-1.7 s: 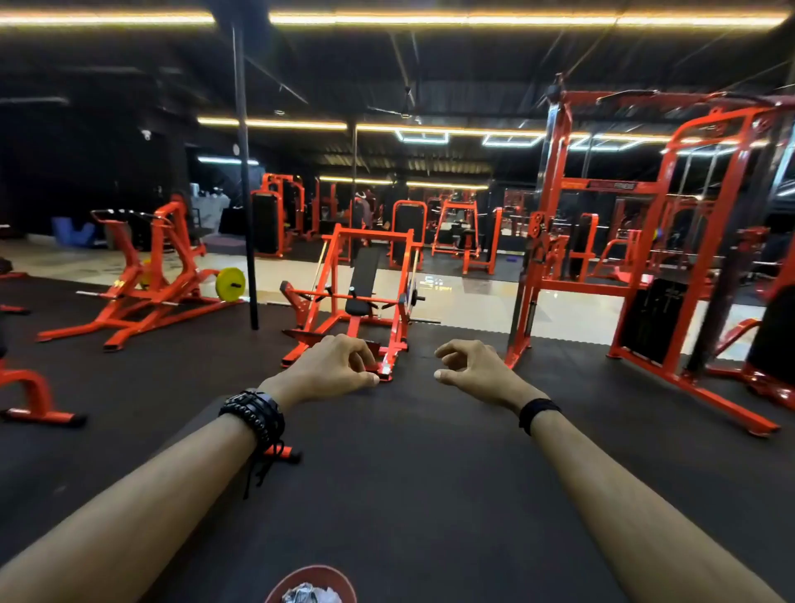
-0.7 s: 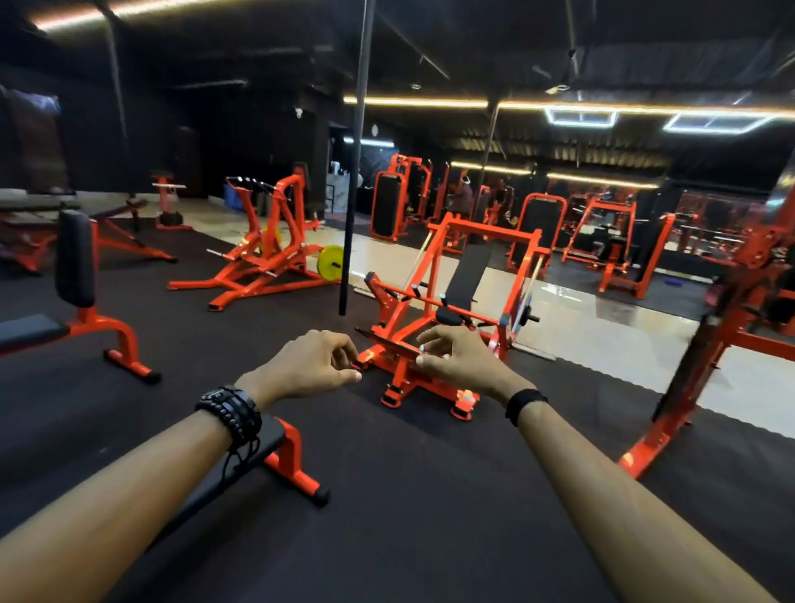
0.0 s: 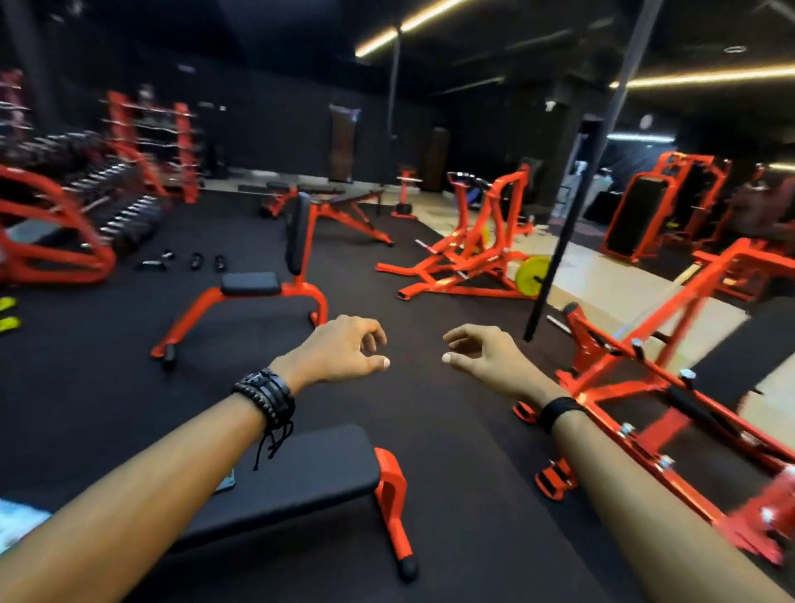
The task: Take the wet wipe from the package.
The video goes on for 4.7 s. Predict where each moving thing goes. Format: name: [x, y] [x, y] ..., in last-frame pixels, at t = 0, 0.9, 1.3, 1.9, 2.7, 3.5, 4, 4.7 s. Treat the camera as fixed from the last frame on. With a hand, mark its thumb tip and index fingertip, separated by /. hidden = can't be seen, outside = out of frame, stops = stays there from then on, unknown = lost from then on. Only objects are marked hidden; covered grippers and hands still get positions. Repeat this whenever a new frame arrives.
blue and white wet wipe package: [17, 522] [17, 522] [17, 522] [17, 522] [17, 522] [17, 522] [17, 522] outside
left hand: [388, 362]/[383, 345] [312, 329]/[302, 326] [327, 290]/[320, 287] [331, 240]/[326, 237] [206, 264]/[198, 267] [65, 380]/[55, 392] [5, 491]/outside outside/[14, 528]
right hand: [442, 358]/[443, 343] [340, 313]/[332, 308] [344, 283]/[337, 280] [346, 238]/[340, 235] [197, 252]/[185, 252] [35, 361]/[22, 369] outside outside

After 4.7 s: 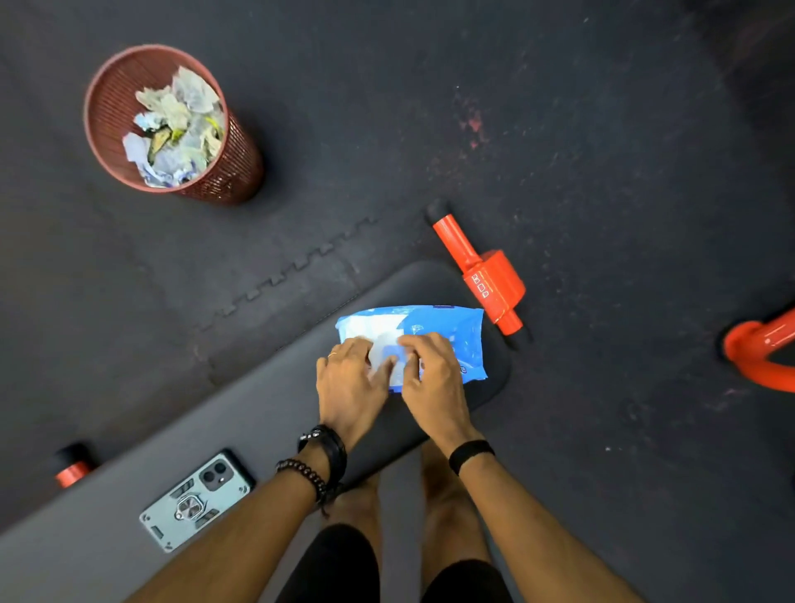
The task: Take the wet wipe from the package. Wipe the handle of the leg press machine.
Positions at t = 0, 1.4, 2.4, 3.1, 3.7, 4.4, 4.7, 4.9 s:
white wet wipe: hidden [464, 376] outside outside outside outside hidden hidden
blue and white wet wipe package: [412, 344] [411, 338] [419, 317] [419, 317] hidden hidden hidden hidden
left hand: [390, 358]/[373, 367] [390, 358]/[376, 358] [583, 349]/[553, 258] outside outside unknown
right hand: [414, 359]/[403, 347] [500, 368]/[506, 388] outside unknown

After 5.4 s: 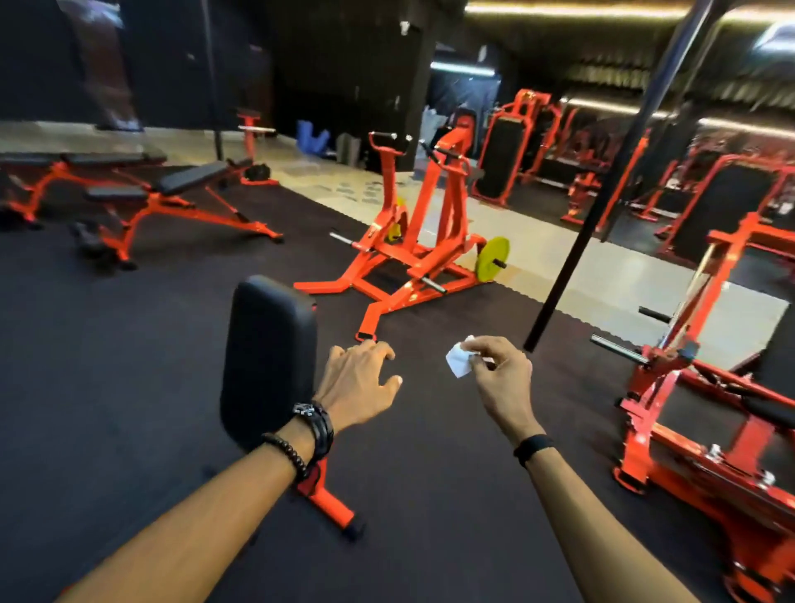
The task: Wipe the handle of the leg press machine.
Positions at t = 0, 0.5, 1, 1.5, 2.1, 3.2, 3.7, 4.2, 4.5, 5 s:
white wet wipe: [460, 358] [494, 257] [563, 266] [702, 307] [753, 323] [747, 341] [724, 354] [705, 370] [712, 379] [718, 379]
left hand: [400, 374]/[392, 354] [463, 262]/[456, 248] [536, 263]/[532, 250] [660, 305]/[656, 293] [702, 314]/[699, 308] [715, 333]/[704, 332] [704, 347]/[688, 347] [704, 355]/[679, 355] [701, 356]/[677, 356] [690, 362]/[678, 356]
right hand: [477, 362]/[461, 350] [505, 254]/[501, 249] [576, 273]/[568, 262] [707, 311]/[708, 304] [759, 324]/[760, 317] [749, 345]/[752, 340] [727, 355]/[727, 354] [708, 372]/[706, 369] [714, 379]/[711, 379] [721, 379]/[720, 381]

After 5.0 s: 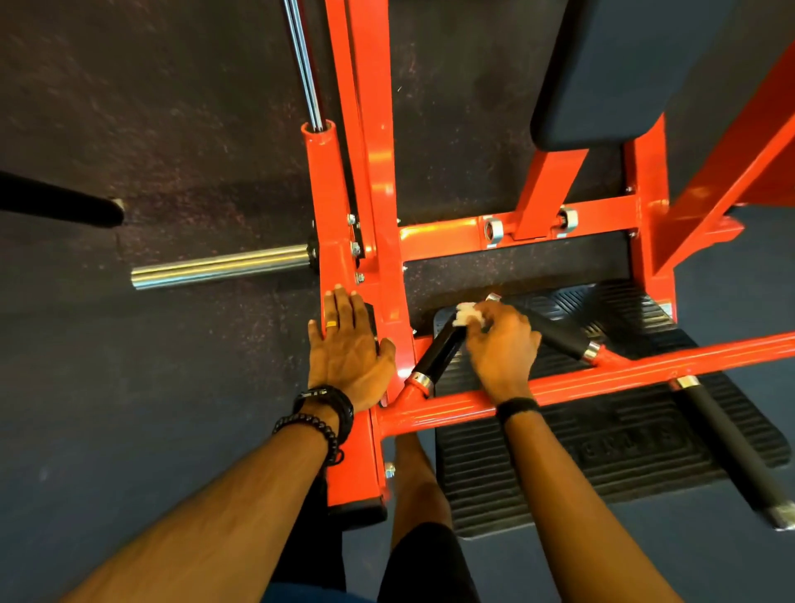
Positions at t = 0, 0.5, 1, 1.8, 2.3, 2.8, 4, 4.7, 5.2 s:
white wet wipe: [468, 315] [448, 340] [452, 346] [429, 358] hidden hidden [460, 344] [455, 367] [450, 368]
right hand: [474, 320]/[474, 313] [462, 336]/[463, 330] [460, 351]/[457, 347] [426, 362]/[428, 359] [409, 342]/[420, 341] [398, 356]/[409, 351] [463, 351]/[462, 349] [491, 303]/[440, 351] [494, 296]/[437, 341]

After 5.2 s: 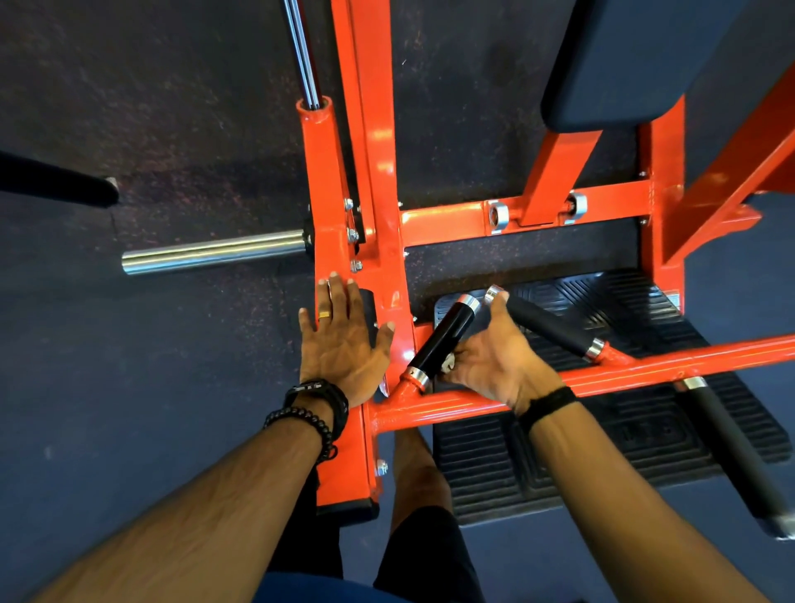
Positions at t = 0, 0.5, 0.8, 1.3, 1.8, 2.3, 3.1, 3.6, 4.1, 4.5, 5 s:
white wet wipe: [448, 363] [446, 367] [464, 337] [438, 375] [420, 336] [441, 366] [466, 296] [450, 306] [435, 316] [423, 324] [442, 325]
right hand: [497, 290]/[435, 334] [495, 290]/[426, 337] [520, 281]/[455, 310] [485, 286]/[419, 329] [491, 292]/[423, 323] [481, 305]/[437, 326] [457, 328]/[447, 321] [401, 355]/[418, 370] [399, 360]/[430, 370] [423, 370]/[421, 373] [441, 353]/[435, 350]

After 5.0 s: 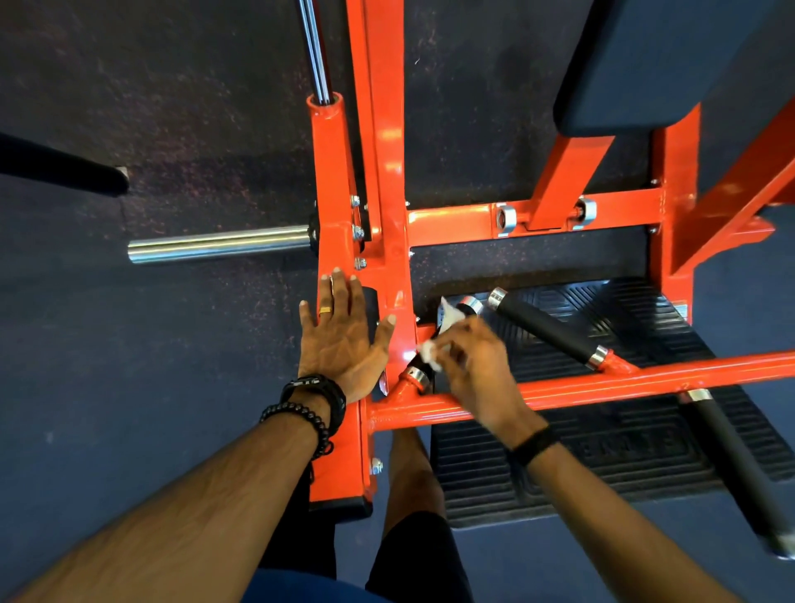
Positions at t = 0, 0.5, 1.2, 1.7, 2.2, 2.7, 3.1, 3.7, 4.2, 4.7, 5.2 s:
white wet wipe: [443, 326] [472, 313] [468, 328] [509, 328] [598, 352] [593, 344] [527, 319] [509, 323] [492, 314] [551, 332] [536, 339]
left hand: [388, 316]/[349, 274] [389, 315]/[350, 275] [389, 315]/[350, 275] [396, 320]/[360, 282] [475, 354]/[435, 354] [470, 347]/[430, 328] [465, 354]/[430, 326] [469, 351]/[432, 321] stops
right hand: [441, 353]/[435, 350] [476, 324]/[466, 322] [464, 340]/[460, 347] [523, 348]/[523, 337] [614, 349]/[613, 341] [588, 336]/[582, 332] [527, 311]/[519, 306] [519, 315]/[515, 306] [503, 296]/[497, 296] [593, 353]/[565, 341] [549, 339]/[524, 321]

